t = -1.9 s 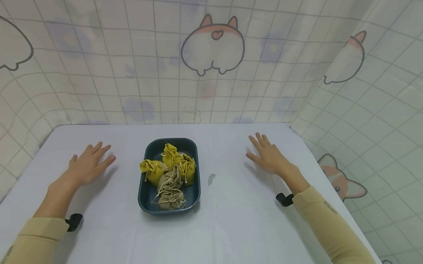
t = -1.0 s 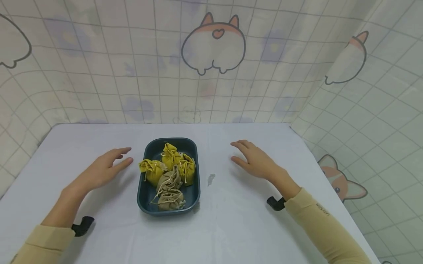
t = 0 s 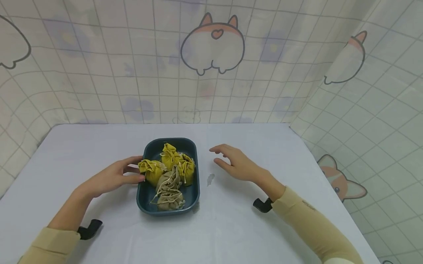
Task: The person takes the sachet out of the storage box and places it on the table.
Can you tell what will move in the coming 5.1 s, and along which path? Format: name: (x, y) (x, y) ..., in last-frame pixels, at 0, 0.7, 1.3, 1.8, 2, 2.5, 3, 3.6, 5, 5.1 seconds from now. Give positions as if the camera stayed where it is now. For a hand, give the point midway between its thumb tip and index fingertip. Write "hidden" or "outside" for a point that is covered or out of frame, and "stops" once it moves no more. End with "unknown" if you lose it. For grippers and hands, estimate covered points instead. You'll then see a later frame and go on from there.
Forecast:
yellow drawstring sachet: (187, 169) (187, 169) (185, 170) (186, 170) (186, 170) (186, 170) (187, 167) (192, 157) (236, 143) (236, 143)
right hand: (211, 155) (192, 160) (183, 163) (182, 163) (183, 163) (183, 162) (184, 157) (192, 146) (235, 133) (236, 133)

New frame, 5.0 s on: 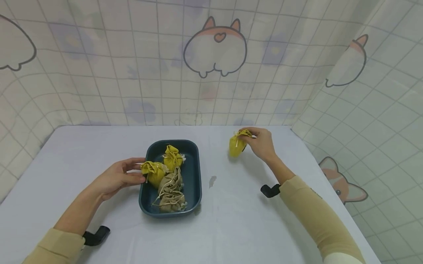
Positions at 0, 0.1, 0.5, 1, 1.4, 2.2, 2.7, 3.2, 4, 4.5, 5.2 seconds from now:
right hand: (237, 135) (238, 135) (240, 137) (242, 135) (238, 131) (207, 140) (186, 150) (176, 153) (169, 153) (170, 153) (173, 147)

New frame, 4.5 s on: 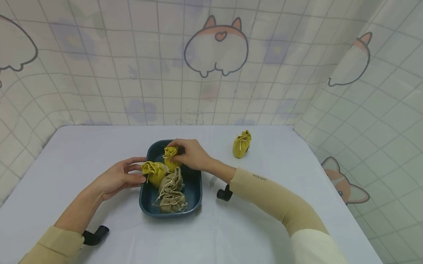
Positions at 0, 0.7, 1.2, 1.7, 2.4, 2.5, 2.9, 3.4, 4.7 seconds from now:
yellow drawstring sachet: (172, 159) (176, 157) (179, 153) (185, 149) (201, 148) (204, 147) (214, 146) (229, 147) (251, 157)
right hand: (170, 153) (173, 147) (177, 141) (184, 135) (201, 134) (204, 134) (215, 133) (230, 135) (252, 145)

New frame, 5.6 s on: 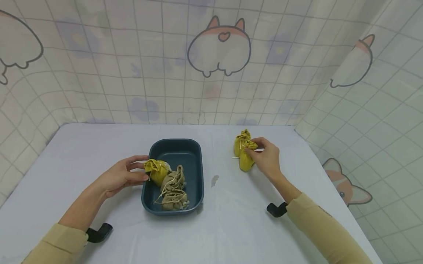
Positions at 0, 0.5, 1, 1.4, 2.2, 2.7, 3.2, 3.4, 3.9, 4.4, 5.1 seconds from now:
beige sachet with white flower: (174, 201) (174, 201) (174, 201) (174, 201) (174, 201) (174, 201) (174, 201) (173, 201) (173, 200) (174, 199) (181, 189)
right hand: (246, 145) (246, 142) (237, 141) (224, 144) (202, 166) (190, 186) (179, 194) (177, 195) (175, 195) (176, 190) (188, 174)

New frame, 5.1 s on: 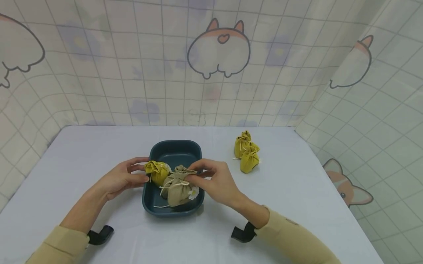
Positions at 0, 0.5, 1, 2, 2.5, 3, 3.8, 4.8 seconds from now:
beige sachet with white flower: (181, 190) (199, 176) (221, 166) (233, 164) stops
right hand: (188, 175) (206, 164) (228, 155) (237, 154) (237, 154) (219, 158) (188, 171) (177, 177)

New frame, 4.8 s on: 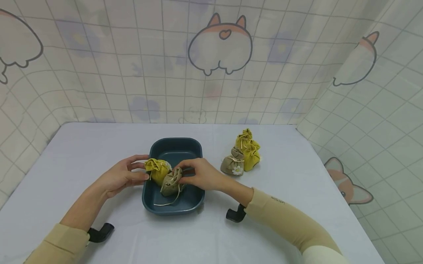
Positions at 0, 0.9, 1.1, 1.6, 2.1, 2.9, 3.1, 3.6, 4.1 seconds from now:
beige sachet with white flower: (172, 183) (178, 181) (182, 177) (196, 165) (213, 160) (237, 163) (244, 164) (256, 169) (258, 171)
right hand: (177, 175) (181, 168) (184, 163) (201, 151) (218, 148) (244, 150) (252, 152) (260, 156) (262, 159)

